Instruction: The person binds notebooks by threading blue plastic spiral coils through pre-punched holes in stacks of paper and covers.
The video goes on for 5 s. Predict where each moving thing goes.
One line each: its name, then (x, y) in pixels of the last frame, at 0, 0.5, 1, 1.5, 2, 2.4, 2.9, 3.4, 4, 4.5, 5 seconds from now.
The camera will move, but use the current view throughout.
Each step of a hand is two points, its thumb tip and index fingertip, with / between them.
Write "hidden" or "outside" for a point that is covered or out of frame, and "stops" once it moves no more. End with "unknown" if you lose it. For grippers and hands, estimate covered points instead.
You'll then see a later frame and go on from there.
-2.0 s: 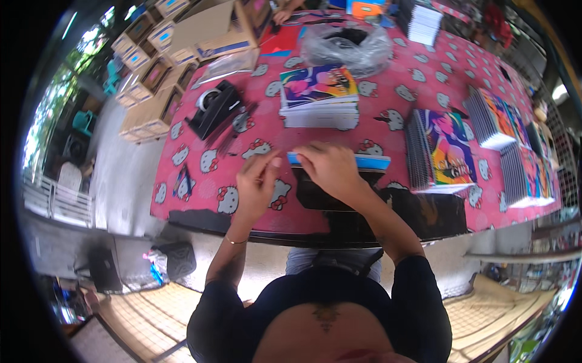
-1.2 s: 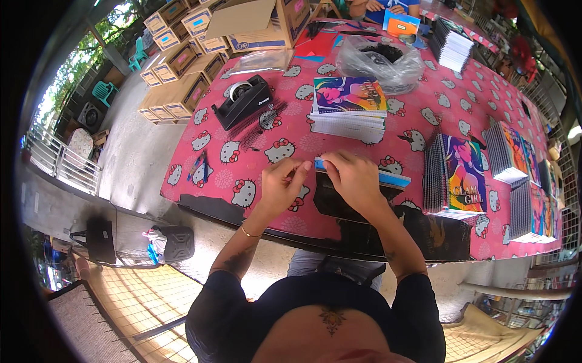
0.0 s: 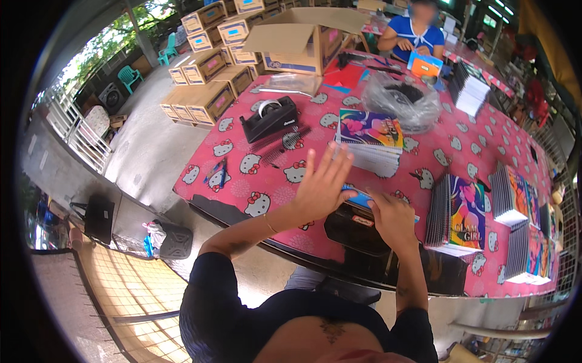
colorful notebook with blue back cover: (366, 201) (370, 204) (366, 205) (359, 206) (376, 210) (376, 211) (365, 205) (363, 206) stops
left hand: (350, 206)/(348, 166) (362, 210)/(357, 171) (351, 205)/(344, 185) (334, 222)/(341, 199) (344, 207)/(356, 185) (346, 208)/(356, 191) (348, 199)/(350, 187) (340, 213)/(344, 195) (336, 188)/(323, 188) (342, 187)/(332, 188) (338, 233)/(337, 201)
right hand: (372, 206)/(369, 195) (380, 211)/(379, 200) (380, 212)/(379, 201) (367, 221)/(368, 201) (282, 295)/(265, 287) (277, 288)/(260, 276) (360, 205)/(368, 195) (356, 218)/(363, 201) (357, 220)/(362, 200) stops

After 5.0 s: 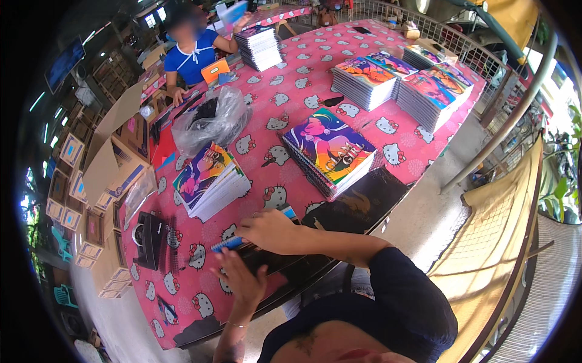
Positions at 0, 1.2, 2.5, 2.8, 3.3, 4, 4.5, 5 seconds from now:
colorful notebook with blue back cover: (246, 236) (264, 222) (258, 232) (248, 233) (246, 232) (247, 233) (239, 231) (236, 231)
thin dark spiral coil: (221, 243) hidden hidden hidden (214, 243) (214, 244) (229, 230) (227, 227)
left hand: (261, 265)/(230, 250) (244, 233)/(218, 210) (250, 254)/(233, 233) (231, 243)/(223, 233) (262, 256)/(238, 235) (263, 250)/(235, 226) (285, 257)/(264, 230) (292, 251)/(268, 221)
right hand: (253, 246)/(240, 233) (266, 226)/(252, 206) (260, 237)/(251, 229) (255, 236)/(245, 229) (255, 234)/(248, 228) (264, 233)/(256, 227) (264, 228)/(256, 220) (268, 227)/(261, 222)

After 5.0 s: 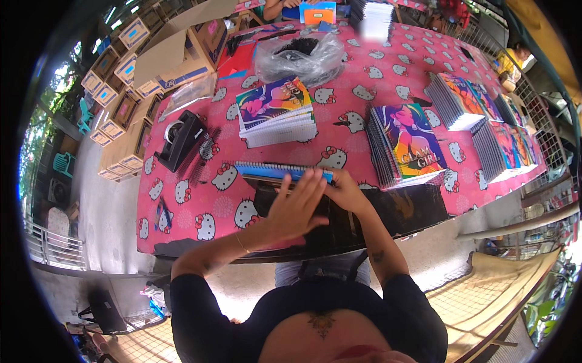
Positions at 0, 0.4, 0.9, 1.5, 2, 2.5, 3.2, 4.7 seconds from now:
colorful notebook with blue back cover: (282, 174) (270, 175) (264, 174) (266, 180) (302, 167) (451, 140) (422, 136) (412, 136)
colorful notebook with blue back cover: (274, 102) (274, 102) (274, 102) (274, 102) (274, 102) (274, 102) (274, 102) (322, 147)
thin dark spiral coil: (277, 166) (261, 168) (261, 167) (252, 175) (361, 147) (464, 124) (436, 137) hidden
left hand: (329, 220)/(323, 180) (323, 183)/(320, 161) (323, 181)/(316, 168) (304, 182)/(308, 168) (281, 161)/(281, 149) (435, 98)/(432, 75) (407, 97)/(388, 105) (291, 144)/(292, 129)
right hand: (315, 185)/(311, 177) (331, 183)/(326, 167) (333, 170)/(335, 168) (322, 184)/(321, 175) (386, 168)/(399, 148) (442, 163)/(441, 144) (413, 160)/(421, 145) (329, 164)/(329, 154)

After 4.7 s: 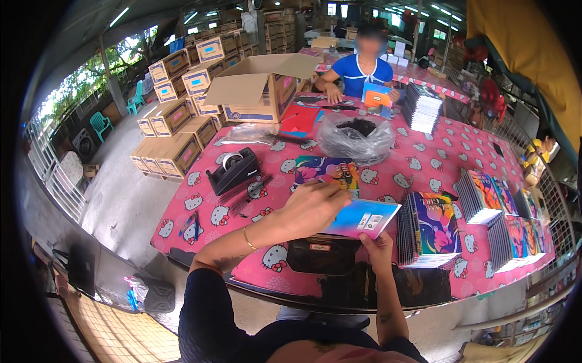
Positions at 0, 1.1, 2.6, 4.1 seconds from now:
colorful notebook with blue back cover: (359, 219) (344, 244) (353, 238) (338, 233)
thin dark spiral coil: hidden (241, 193) (294, 224) (309, 222)
left hand: (342, 208)/(346, 197) (250, 202)/(247, 195) (298, 230)/(298, 221) (322, 231)/(314, 205)
right hand: (361, 235)/(363, 226) (361, 252)/(370, 240) (308, 227)/(308, 223) (329, 235)/(327, 225)

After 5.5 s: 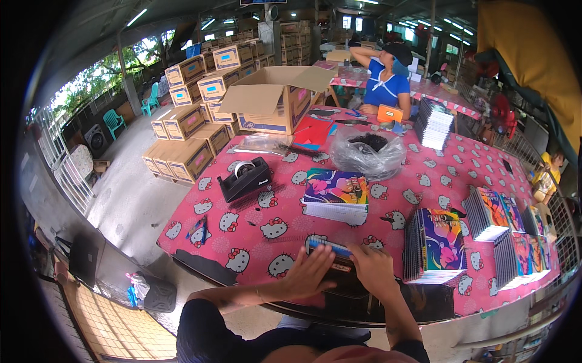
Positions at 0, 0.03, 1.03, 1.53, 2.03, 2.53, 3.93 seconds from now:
colorful notebook with blue back cover: (344, 250) (344, 250) (353, 254) (350, 253) (341, 248) (329, 240) (328, 242)
thin dark spiral coil: (320, 239) (321, 239) (334, 243) (342, 245) (339, 242) (326, 233) (320, 232)
left hand: (333, 277)/(330, 246) (334, 276)/(331, 245) (341, 296)/(349, 261) (347, 289)/(353, 259) (352, 287)/(360, 255) (362, 276)/(368, 240) (355, 258)/(364, 249)
right hand: (352, 256)/(349, 242) (353, 257)/(351, 244) (373, 265)/(380, 238) (367, 262)/(377, 251) (364, 265)/(364, 257) (358, 266)/(358, 255) (366, 260)/(371, 255)

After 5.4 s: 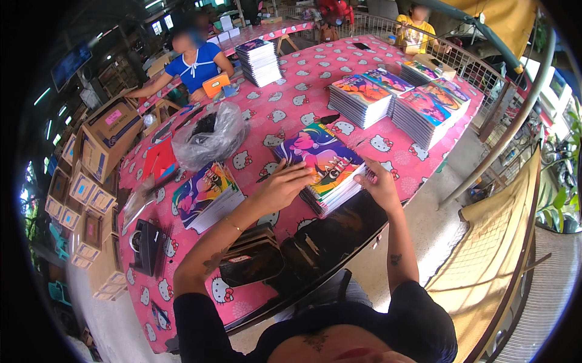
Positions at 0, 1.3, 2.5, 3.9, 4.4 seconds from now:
colorful notebook with blue back cover: (204, 191) (272, 216) (250, 238) (269, 232) (277, 227)
left hand: (302, 185)/(313, 180) (236, 231)/(235, 212) (212, 258)/(198, 245) (224, 264)/(209, 251) (216, 262)/(208, 251)
right hand: (356, 178)/(364, 158) (272, 238)/(269, 230) (260, 246)/(260, 221) (277, 234)/(282, 206) (227, 251)/(221, 247)

